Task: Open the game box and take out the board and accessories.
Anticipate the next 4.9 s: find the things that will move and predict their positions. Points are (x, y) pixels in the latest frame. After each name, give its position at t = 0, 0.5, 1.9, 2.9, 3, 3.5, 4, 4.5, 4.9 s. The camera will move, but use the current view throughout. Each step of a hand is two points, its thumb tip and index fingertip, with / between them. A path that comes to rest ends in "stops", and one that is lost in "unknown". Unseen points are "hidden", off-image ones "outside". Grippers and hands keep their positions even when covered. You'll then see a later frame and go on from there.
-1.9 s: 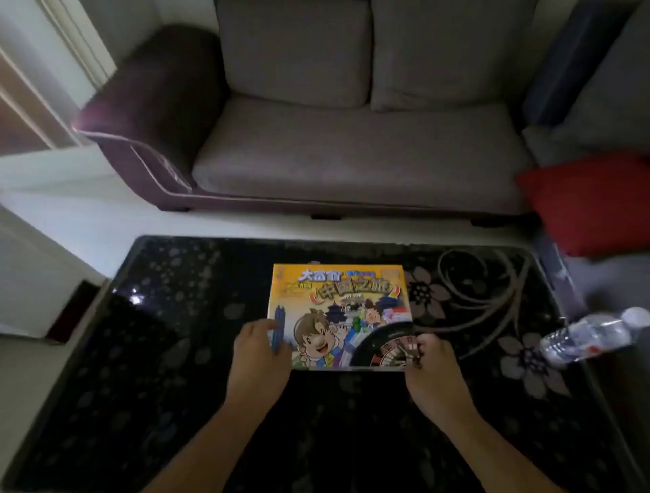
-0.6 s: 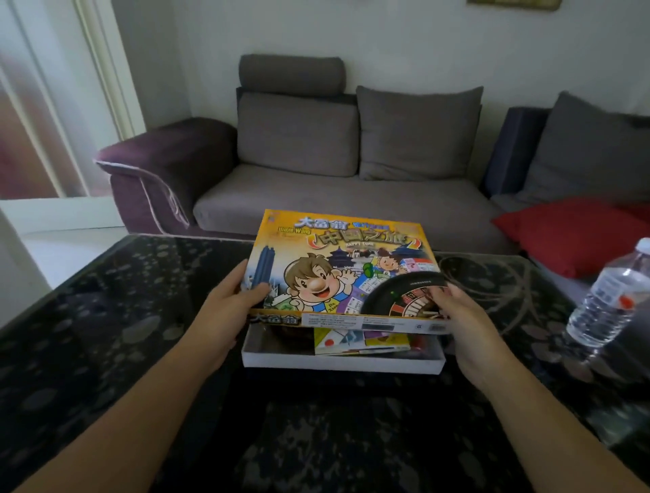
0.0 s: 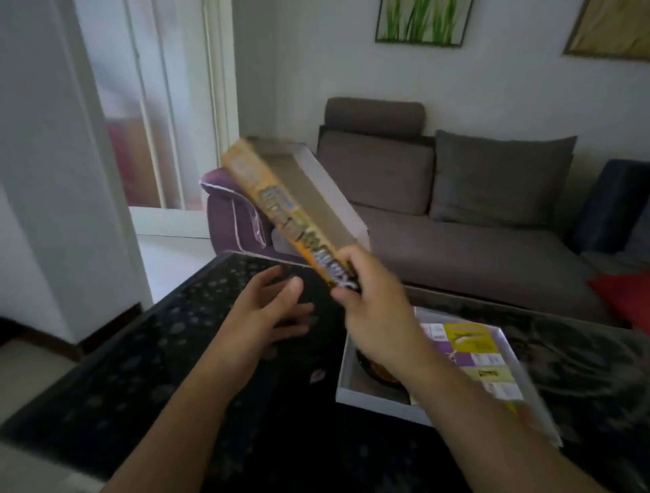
yellow illustrated box lid: (300, 208) (202, 291) (235, 290) stops
white game box tray: (452, 371) (452, 371) (460, 382) (585, 349) (582, 348) (593, 339) (608, 351) stops
colorful folding game board: (472, 361) (472, 361) (478, 372) outside outside outside outside (627, 366) (493, 345)
paper instruction manual: hidden (382, 325) (382, 325) (549, 347) (548, 346) (555, 347) hidden hidden hidden
clear bag of green pieces: hidden hidden (513, 338) (625, 333) (617, 335) (609, 324) (600, 326) stops
left hand: (300, 282)/(291, 268) (199, 328)/(209, 341) (384, 367)/(368, 378) (593, 399)/(605, 410) (571, 385)/(573, 375) (553, 376)/(566, 366) (587, 379)/(592, 388) (556, 360)/(565, 372) (383, 325)/(384, 337)
right hand: (339, 290)/(336, 272) (264, 400)/(248, 357) (502, 384)/(518, 371) outside outside outside outside outside (608, 368)/(610, 366)

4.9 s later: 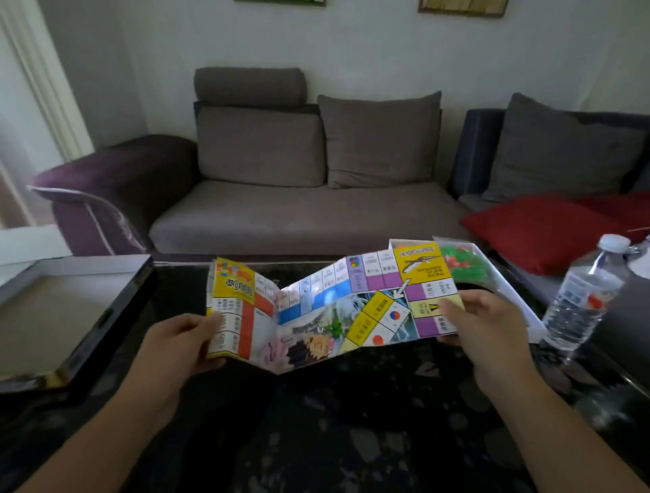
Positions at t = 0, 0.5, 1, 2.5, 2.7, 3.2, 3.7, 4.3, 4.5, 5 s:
colorful folding game board: (330, 313) (281, 331) (294, 353) (271, 339) (270, 331) (272, 316) (285, 386) (276, 370) (266, 369) (256, 351)
left hand: (218, 321)/(224, 334) (127, 347)/(132, 358) (160, 361)/(142, 347) (182, 338)/(187, 340) (143, 305)/(156, 308) (122, 276)/(116, 277) (235, 492)/(252, 384) (240, 490)/(261, 389) (243, 488)/(257, 380) (264, 445)/(254, 372)
right hand: (442, 304)/(443, 302) (425, 325)/(430, 326) (436, 330)/(426, 324) (406, 311)/(397, 293) (404, 295)/(398, 275) (404, 296)/(408, 256) (387, 335)/(399, 311) (396, 334)/(388, 319) (406, 413)/(389, 395) (343, 383)/(343, 381)

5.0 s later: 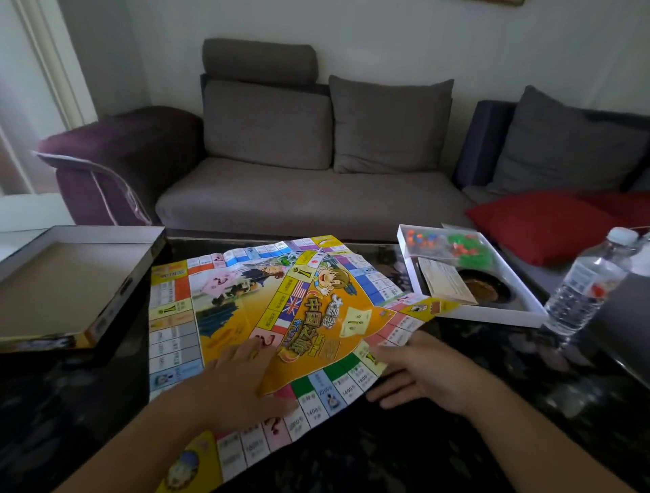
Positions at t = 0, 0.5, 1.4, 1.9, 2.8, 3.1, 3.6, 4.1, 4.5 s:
colorful folding game board: (284, 320) (305, 286) (312, 297) (293, 305) (294, 319) (294, 315) (298, 324) (292, 330) (292, 330)
left hand: (300, 401)/(278, 341) (310, 466)/(318, 357) (327, 388)/(321, 372) (339, 396)/(325, 402) (322, 422)/(301, 340) (312, 426)/(295, 346) (302, 453)/(299, 352) (293, 367)/(281, 325) (286, 371)/(270, 333)
right hand: (367, 352)/(365, 351) (358, 340)/(352, 339) (347, 328)/(361, 318) (393, 365)/(372, 334) (426, 368)/(404, 343) (409, 351)/(419, 312) (411, 381)/(418, 344) (341, 362)/(351, 322) (337, 372)/(351, 331)

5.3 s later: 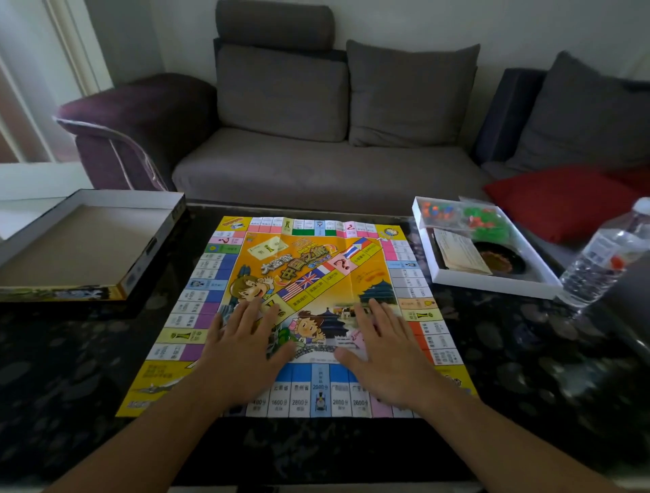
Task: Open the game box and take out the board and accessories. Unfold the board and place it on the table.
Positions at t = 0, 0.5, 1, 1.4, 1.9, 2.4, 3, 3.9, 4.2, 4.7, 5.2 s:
paper instruction manual: (460, 252) (460, 252) (469, 224) (467, 238) (479, 231) (346, 229) (300, 258) (339, 310) (341, 307) (318, 299) (328, 284)
left hand: (297, 338)/(277, 298) (343, 312)/(337, 292) (354, 312)/(352, 289) (346, 318)/(349, 299) (351, 315)/(354, 300) (293, 234)/(318, 249) (288, 264)/(291, 261) (332, 267)/(346, 287) (303, 278)/(310, 296) (266, 291)/(260, 280) (263, 279)/(258, 276)
right hand: (335, 345)/(357, 296) (432, 257)/(469, 243) (468, 250)/(477, 242) (464, 258)/(477, 252) (496, 254)/(489, 265) (376, 259)/(357, 255) (349, 272)/(328, 281) (332, 296)/(331, 299) (355, 291)/(357, 287) (376, 304)/(385, 288) (393, 287)/(403, 292)

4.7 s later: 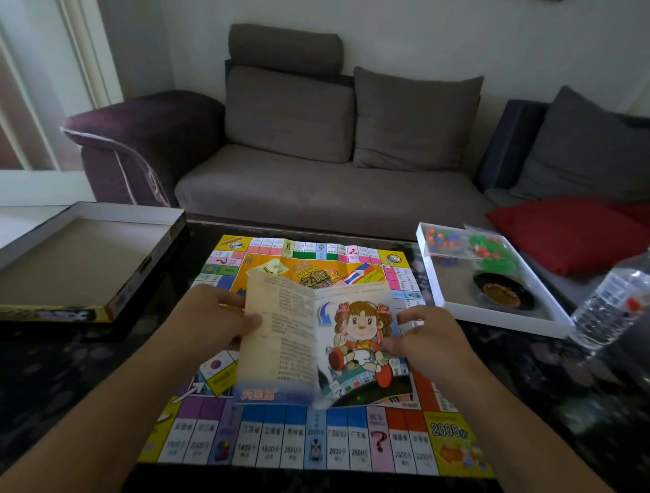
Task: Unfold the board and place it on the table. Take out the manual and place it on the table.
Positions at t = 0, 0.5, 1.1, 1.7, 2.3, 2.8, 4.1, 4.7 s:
paper instruction manual: (317, 344) (329, 327) (321, 315) (309, 370) (273, 308) (63, 264) hidden hidden
clear bag of multicolored pieces: (446, 241) (446, 241) (446, 241) (446, 241) (446, 241) (446, 241) (446, 241) (447, 218)
left hand: (261, 323)/(255, 311) (258, 310)/(253, 306) (236, 273)/(212, 274) (236, 341)/(234, 312) (223, 269)/(220, 249) (94, 253)/(109, 252) (436, 293)/(449, 286) (434, 214)/(441, 197)
right hand: (379, 340)/(388, 324) (397, 323)/(408, 329) (429, 305)/(412, 299) (389, 367)/(374, 354) (333, 299)/(327, 285) (148, 271)/(141, 261) (447, 308)/(450, 304) (463, 291)/(466, 305)

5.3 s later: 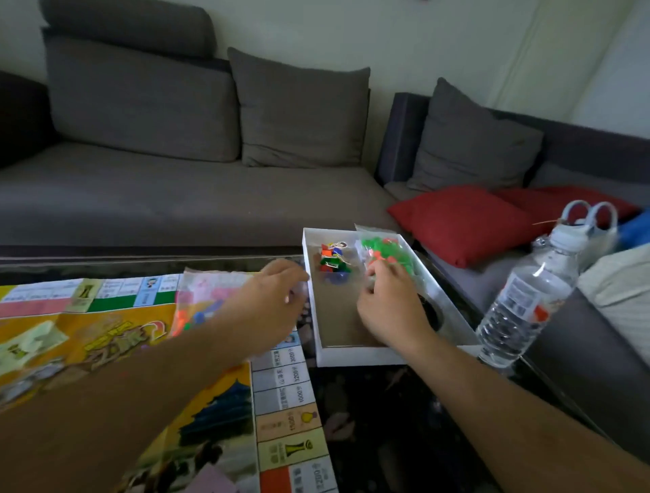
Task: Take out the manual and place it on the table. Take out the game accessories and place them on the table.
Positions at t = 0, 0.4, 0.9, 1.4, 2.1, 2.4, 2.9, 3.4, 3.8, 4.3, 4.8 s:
clear bag of green pieces: (384, 252) (379, 248) (349, 233) (160, 320) (149, 316) stops
small black roulette wheel: (431, 312) (431, 312) (431, 312) (431, 312) (400, 309) (403, 307) (393, 290) (348, 394) (397, 423) stops
left hand: (306, 287)/(317, 270) (362, 315)/(353, 292) (318, 268)/(322, 267) (129, 298)/(117, 280) (397, 326)/(382, 332) (400, 328)/(385, 336) (341, 298)/(346, 289) (302, 385)/(303, 407) (362, 417)/(346, 448) (367, 326)/(369, 311) (370, 329)/(358, 302)
right hand: (369, 287)/(366, 276) (373, 260)/(398, 252) (365, 238)/(366, 242) (229, 308)/(239, 275) (433, 310)/(442, 297) (434, 304)/(442, 292) (436, 287)/(437, 285) (393, 373)/(391, 385) (437, 396)/(441, 421) (423, 316)/(418, 312) (311, 247)/(321, 245)

